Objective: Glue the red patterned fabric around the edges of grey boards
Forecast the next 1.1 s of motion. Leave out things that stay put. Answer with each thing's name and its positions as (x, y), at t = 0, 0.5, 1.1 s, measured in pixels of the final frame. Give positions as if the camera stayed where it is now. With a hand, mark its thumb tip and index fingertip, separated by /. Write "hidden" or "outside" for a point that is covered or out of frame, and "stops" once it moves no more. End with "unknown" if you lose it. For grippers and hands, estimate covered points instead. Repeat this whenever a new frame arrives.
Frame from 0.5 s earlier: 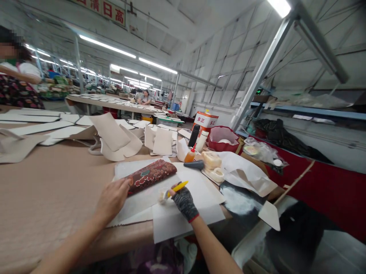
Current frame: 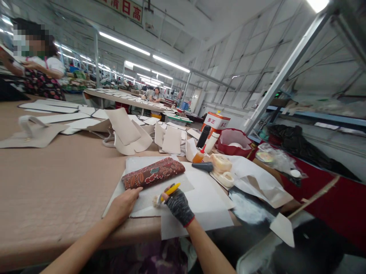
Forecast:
yellow-handled glue brush: (167, 194) (148, 197) (144, 198)
right hand: (169, 189)/(170, 189) (144, 197)/(146, 196) (140, 197)/(142, 198)

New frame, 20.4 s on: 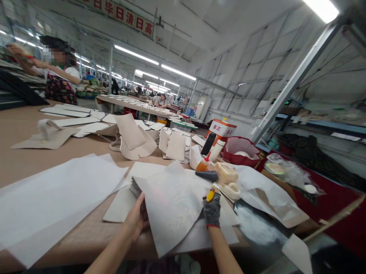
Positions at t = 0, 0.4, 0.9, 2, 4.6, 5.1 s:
yellow-handled glue brush: (211, 194) (210, 168) (196, 182) (218, 186) (282, 224) (234, 213)
stack of red patterned fabric with grey backing: (172, 201) (175, 183) (167, 180) (166, 186) stops
left hand: (149, 198)/(154, 198) (160, 175)/(157, 161) unknown
right hand: (206, 193)/(209, 188) (205, 171)/(209, 163) (195, 188)/(196, 178) (214, 181)/(215, 185) (272, 214)/(274, 220) unknown

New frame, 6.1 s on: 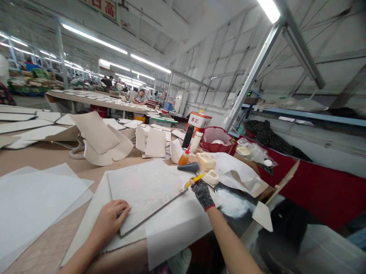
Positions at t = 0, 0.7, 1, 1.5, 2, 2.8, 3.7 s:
yellow-handled glue brush: (193, 181) (169, 200) (141, 223) (185, 187) (177, 195) (196, 182) (139, 224)
left hand: (130, 208)/(130, 212) (125, 207)/(131, 202) (124, 207)/(130, 202) (125, 222)/(129, 222) (127, 203)/(127, 208) (132, 196)/(126, 200) (126, 201)/(130, 201)
right hand: (194, 177)/(194, 179) (160, 202)/(161, 201) (131, 224)/(134, 222) (182, 185)/(184, 186) (174, 192)/(175, 193) (191, 179)/(193, 181) (132, 225)/(134, 223)

